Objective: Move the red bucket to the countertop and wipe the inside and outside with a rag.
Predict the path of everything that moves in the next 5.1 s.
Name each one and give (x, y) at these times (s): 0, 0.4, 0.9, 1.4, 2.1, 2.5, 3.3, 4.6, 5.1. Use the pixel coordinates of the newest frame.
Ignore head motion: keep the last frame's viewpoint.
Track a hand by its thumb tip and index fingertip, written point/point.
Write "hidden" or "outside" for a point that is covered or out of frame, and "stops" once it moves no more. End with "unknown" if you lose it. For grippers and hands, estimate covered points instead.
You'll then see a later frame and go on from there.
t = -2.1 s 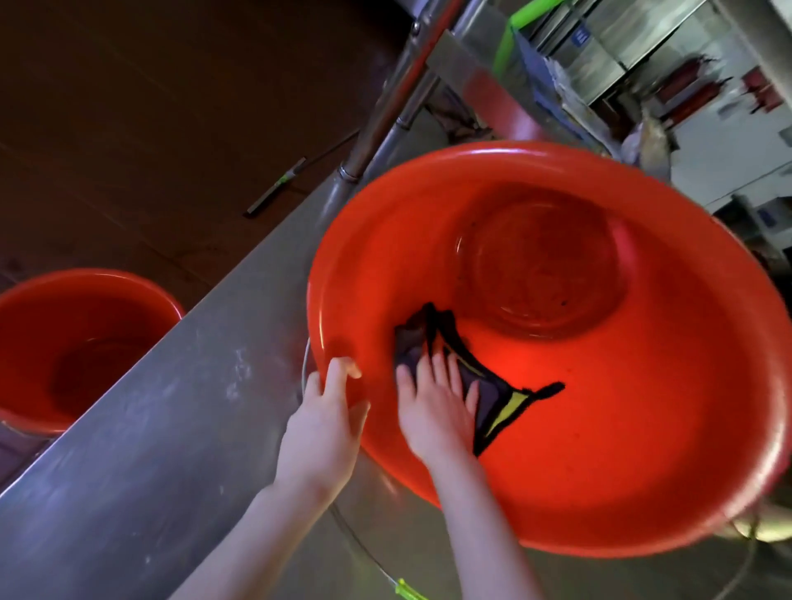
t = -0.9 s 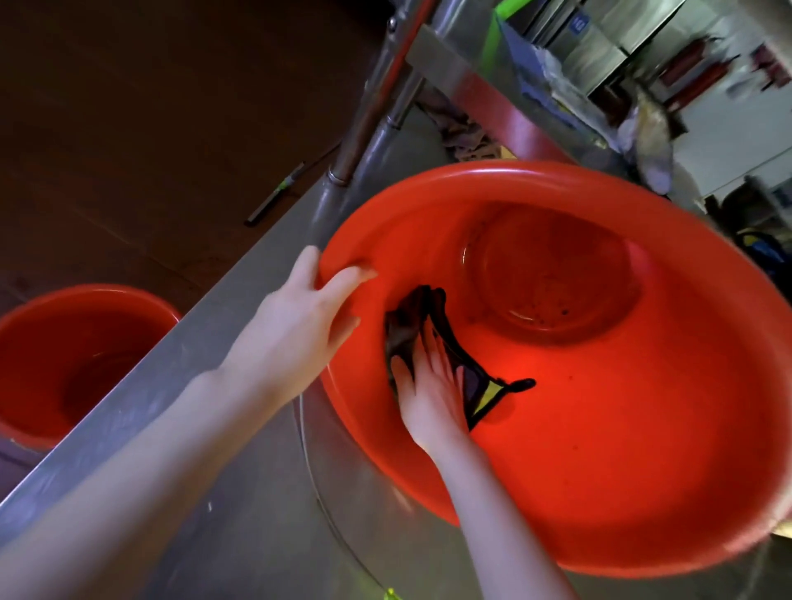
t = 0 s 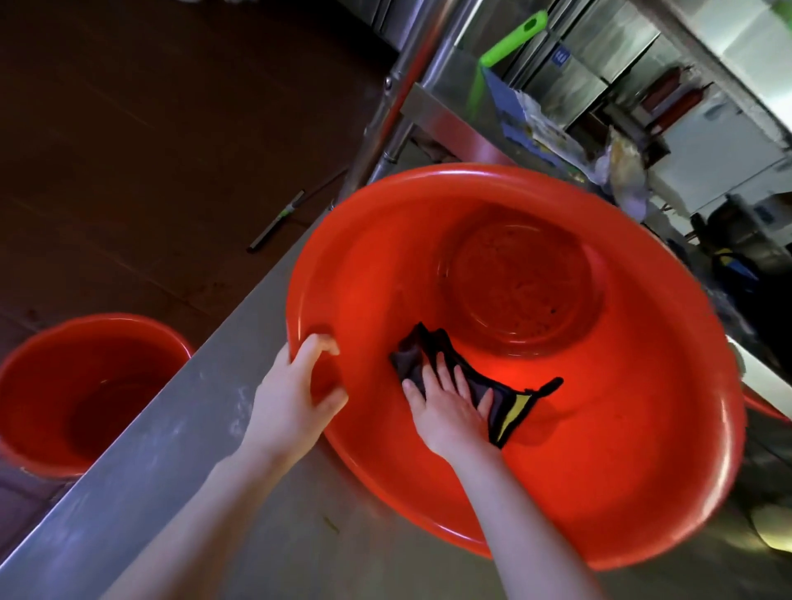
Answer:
red plastic bucket with green-grip handle: (517, 353) (508, 345) (518, 345) (485, 346) (509, 339) (507, 342) (510, 337) (501, 332) (551, 357)
dark gray and yellow rag: (460, 384) (428, 364) (446, 340) (403, 388) (446, 326) (408, 365) (432, 387) (435, 345) (382, 329)
left hand: (343, 393)/(341, 354) (336, 393)/(330, 370) (337, 398)/(323, 382) (308, 331)/(314, 281) (332, 387)/(325, 347) (329, 386)/(323, 347) (330, 390)/(308, 339) (333, 384)/(316, 332) (332, 293)/(373, 211)
right hand: (409, 378)/(423, 357) (382, 350)/(403, 326) (407, 316)/(429, 301) (355, 416)/(354, 368) (405, 316)/(426, 298) (364, 365)/(382, 335) (379, 388)/(394, 352) (392, 337)/(411, 308) (396, 379)/(372, 326)

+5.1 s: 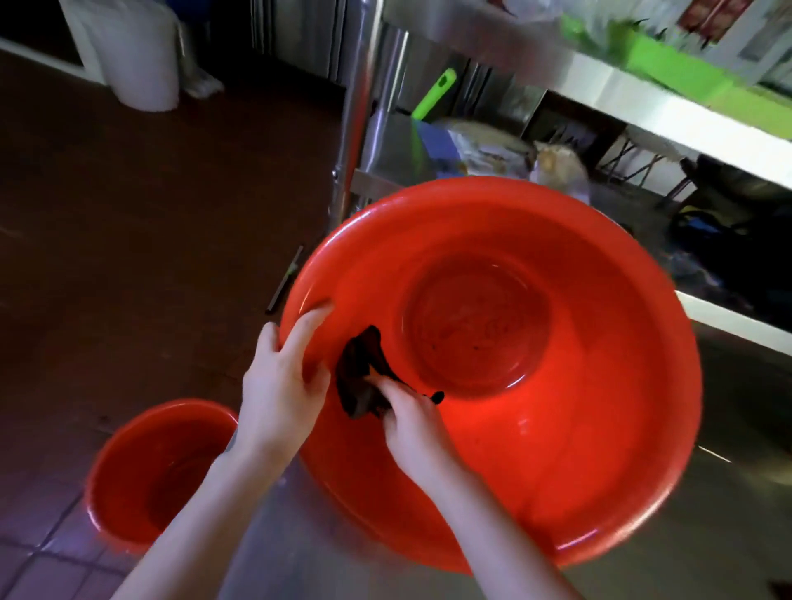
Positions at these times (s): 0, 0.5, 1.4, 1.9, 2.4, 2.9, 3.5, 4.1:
red plastic bucket with green-grip handle: (490, 369) (474, 329) (472, 297) (488, 299) (483, 304) (484, 310) (482, 285) (487, 282)
dark gray and yellow rag: (369, 375) (427, 340) (404, 317) (433, 275) (409, 353) (396, 351) (370, 312) (368, 293)
left hand: (320, 362)/(330, 301) (330, 272)/(368, 204) (323, 248)/(362, 189) (342, 258)/(381, 193) (336, 251)/(376, 192) (335, 257)/(373, 197) (329, 251)/(364, 196) (328, 260)/(359, 195)
right hand: (389, 411)/(360, 374) (453, 331)/(446, 301) (385, 356)/(374, 329) (424, 277)/(405, 250) (415, 358)/(420, 340) (414, 357)/(411, 343) (377, 344)/(352, 314) (378, 312)/(362, 283)

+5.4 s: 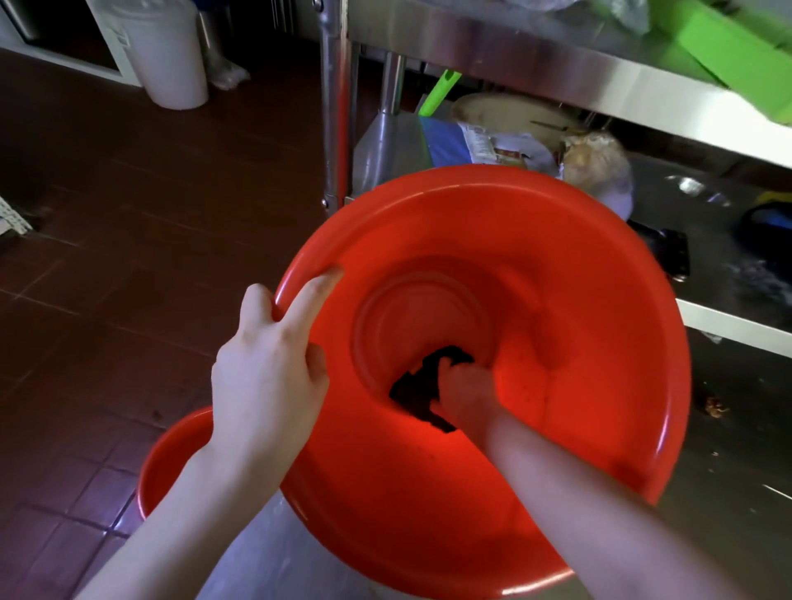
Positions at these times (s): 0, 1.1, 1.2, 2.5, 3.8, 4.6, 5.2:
red plastic bucket with green-grip handle: (478, 377) (494, 390) (485, 380) (483, 383) (435, 453) (415, 558) (355, 585)
dark gray and yellow rag: (431, 387) (392, 399) (389, 396) (460, 320) (530, 429) (752, 528) (293, 467)
left hand: (302, 349)/(330, 269) (315, 375)/(344, 293) (310, 375)/(334, 290) (301, 374)/(321, 293) (324, 438)/(275, 381) (399, 534)/(391, 421) (200, 435)/(234, 397)
right hand: (434, 401)/(447, 366) (384, 404)/(395, 384) (378, 401)/(391, 378) (469, 315)/(466, 280) (560, 423)/(561, 371) outside (244, 527)/(292, 419)

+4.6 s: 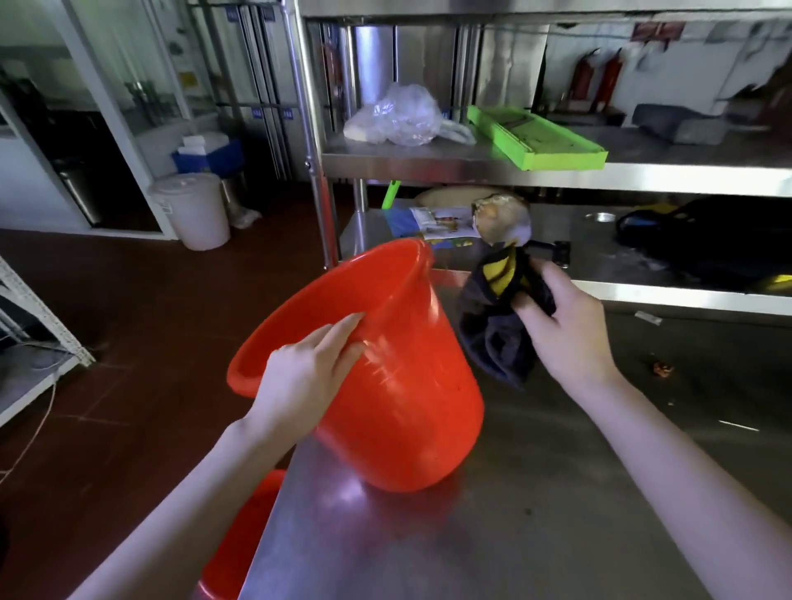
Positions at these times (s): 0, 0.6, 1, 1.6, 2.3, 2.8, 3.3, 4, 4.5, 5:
red plastic bucket with green-grip handle: (377, 369) (360, 417) (349, 407) (360, 390) (370, 379) (362, 388) (347, 371) (360, 375) (363, 381) (376, 395)
dark gray and yellow rag: (501, 312) (321, 354) (364, 351) (418, 342) (351, 317) (401, 330) (405, 325) (438, 336) (409, 330) (332, 329)
left hand: (364, 344)/(359, 313) (276, 350)/(289, 338) (285, 343)/(291, 309) (299, 319)/(300, 287) (305, 296)/(305, 273) (290, 281)/(293, 273) (291, 318)/(286, 282) (292, 289)/(300, 272) (292, 280)/(301, 270) (311, 282)/(314, 273)
right hand: (511, 291)/(514, 269) (301, 372)/(318, 343) (338, 355)/(367, 340) (401, 341)/(416, 332) (328, 334)/(342, 312) (388, 331)/(399, 320) (394, 327)/(409, 317) (434, 331)/(442, 322) (401, 335)/(412, 320) (312, 328)/(321, 309)

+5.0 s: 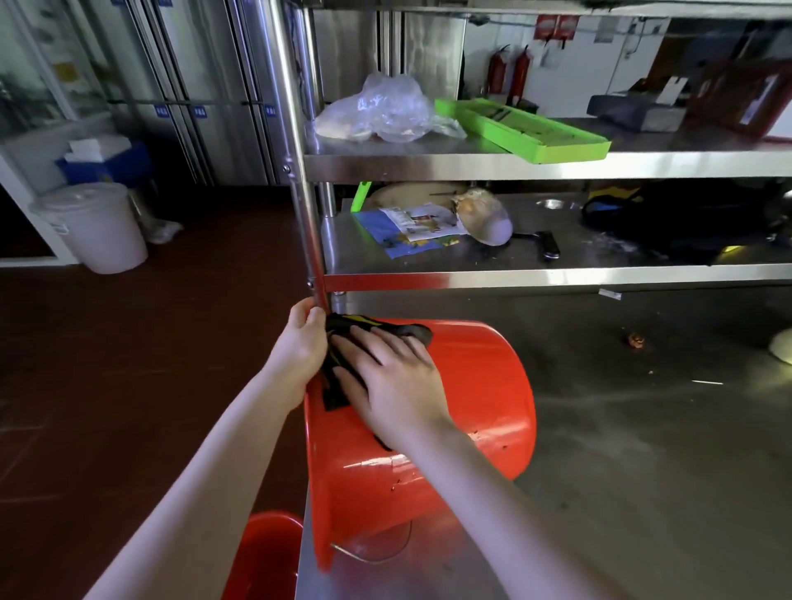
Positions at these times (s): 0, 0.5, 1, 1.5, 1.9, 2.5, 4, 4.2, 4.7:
red plastic bucket with green-grip handle: (415, 423) (415, 407) (394, 426) (388, 427) (391, 422) (416, 390) (386, 402) (384, 408) (381, 426)
dark gray and yellow rag: (365, 359) (485, 339) (455, 349) (366, 359) (363, 358) (483, 338) (428, 341) (335, 362) (418, 360)
left hand: (321, 305)/(317, 293) (354, 366)/(339, 326) (296, 310)/(297, 294) (286, 306)/(290, 292) (295, 294)/(296, 282) (365, 390)/(360, 323) (295, 330)/(292, 301) (287, 325)/(287, 299) (286, 321)/(286, 300)
right hand: (344, 362)/(344, 337) (484, 333)/(485, 322) (455, 342)/(455, 331) (364, 365)/(363, 339) (356, 372)/(357, 342) (476, 342)/(478, 319) (414, 343)/(424, 327) (304, 394)/(308, 352) (395, 371)/(403, 345)

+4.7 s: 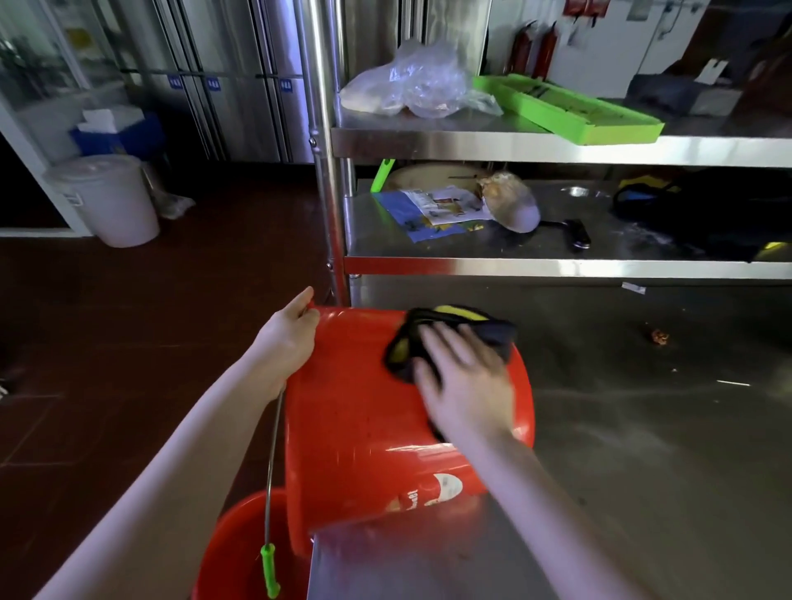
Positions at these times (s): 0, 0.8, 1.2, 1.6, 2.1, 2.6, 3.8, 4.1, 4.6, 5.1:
red plastic bucket with green-grip handle: (402, 414) (393, 414) (378, 397) (408, 417) (400, 473) (409, 462) (405, 445) (402, 442) (403, 427) (407, 413)
dark gray and yellow rag: (445, 349) (344, 363) (434, 344) (357, 362) (412, 369) (476, 370) (404, 366) (442, 356) (477, 351) (433, 353)
left hand: (308, 303)/(308, 281) (310, 305)/(307, 282) (332, 453)/(294, 349) (306, 366)/(302, 296) (315, 346)/(323, 344) (308, 337)/(312, 331) (288, 417)/(296, 366) (294, 379)/(301, 328) (299, 349)/(305, 308) (306, 314)/(310, 295)
right hand: (421, 360)/(429, 333) (315, 387)/(320, 352) (415, 358)/(422, 326) (331, 400)/(328, 349) (402, 352)/(406, 339) (473, 367)/(480, 346) (394, 372)/(399, 340) (423, 358)/(430, 344) (478, 357)/(487, 338) (422, 366)/(430, 336)

